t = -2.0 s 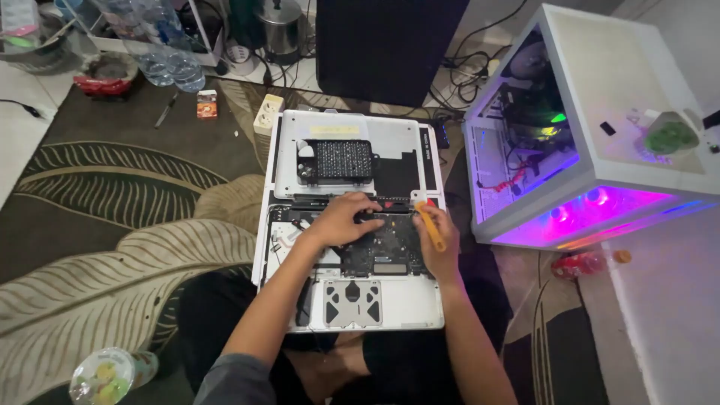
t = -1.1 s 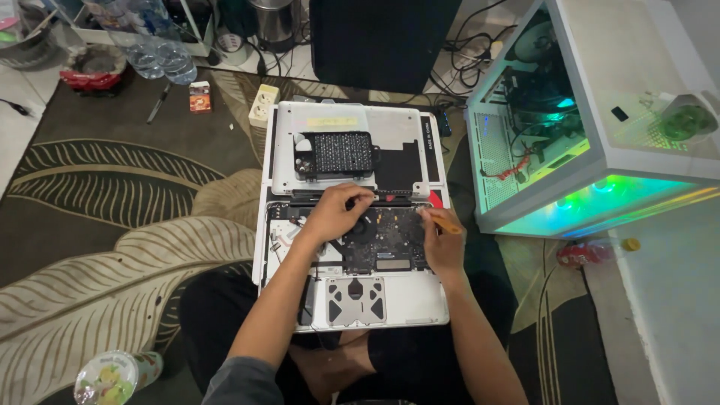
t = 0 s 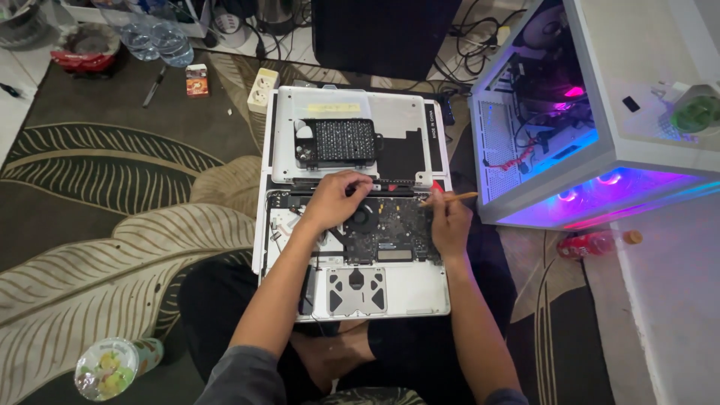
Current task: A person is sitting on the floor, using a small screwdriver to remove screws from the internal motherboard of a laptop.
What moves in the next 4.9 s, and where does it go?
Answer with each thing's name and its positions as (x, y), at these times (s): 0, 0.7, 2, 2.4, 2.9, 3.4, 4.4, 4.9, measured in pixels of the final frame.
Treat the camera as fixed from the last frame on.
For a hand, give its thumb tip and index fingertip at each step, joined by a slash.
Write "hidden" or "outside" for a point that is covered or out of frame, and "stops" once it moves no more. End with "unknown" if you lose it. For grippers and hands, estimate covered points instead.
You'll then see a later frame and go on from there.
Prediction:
orange-handled brush: (450, 199) (447, 202) (439, 198) (430, 193) (425, 194) (426, 194) (415, 203) (415, 204)
right hand: (436, 192)/(427, 203) (435, 194)/(426, 208) (424, 194)/(418, 205) (416, 186)/(407, 195) (410, 193)/(405, 205) (411, 190)/(405, 205) (402, 201)/(400, 221) (398, 202)/(393, 217)

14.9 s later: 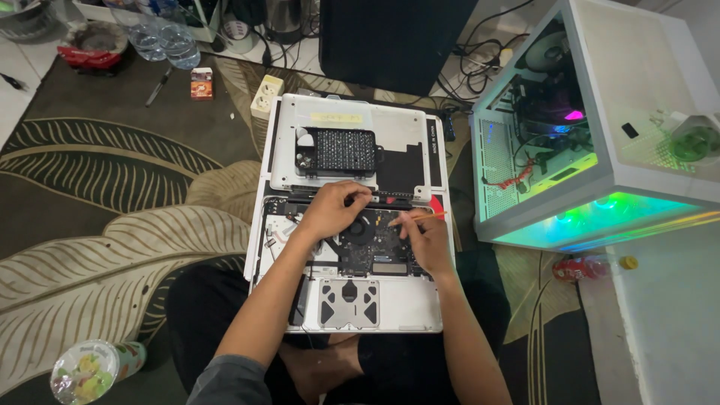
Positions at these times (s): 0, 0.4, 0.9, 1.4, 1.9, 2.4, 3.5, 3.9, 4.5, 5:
orange-handled brush: (419, 218) (421, 218) (422, 219) (423, 219) (424, 221) (427, 219) (430, 217) (434, 216) (452, 215) (455, 216)
right hand: (403, 215)/(396, 229) (404, 215)/(399, 232) (404, 216)/(398, 228) (406, 217)/(401, 231) (407, 217)/(402, 235) (411, 214)/(406, 226) (415, 211)/(407, 220) (420, 211)/(413, 221) (437, 210)/(429, 222) (443, 207)/(434, 220)

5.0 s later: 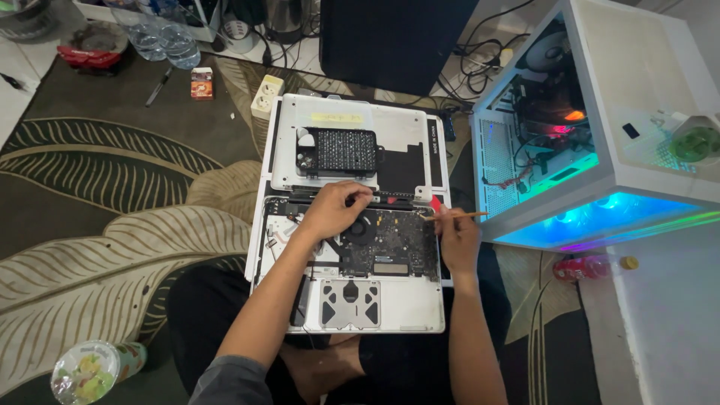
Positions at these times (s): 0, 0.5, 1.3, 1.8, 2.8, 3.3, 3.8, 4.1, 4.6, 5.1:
left hand: (365, 201)/(372, 197) (366, 202)/(373, 198) (368, 199)/(373, 196) (396, 194)/(400, 196) (395, 198)/(397, 201) stops

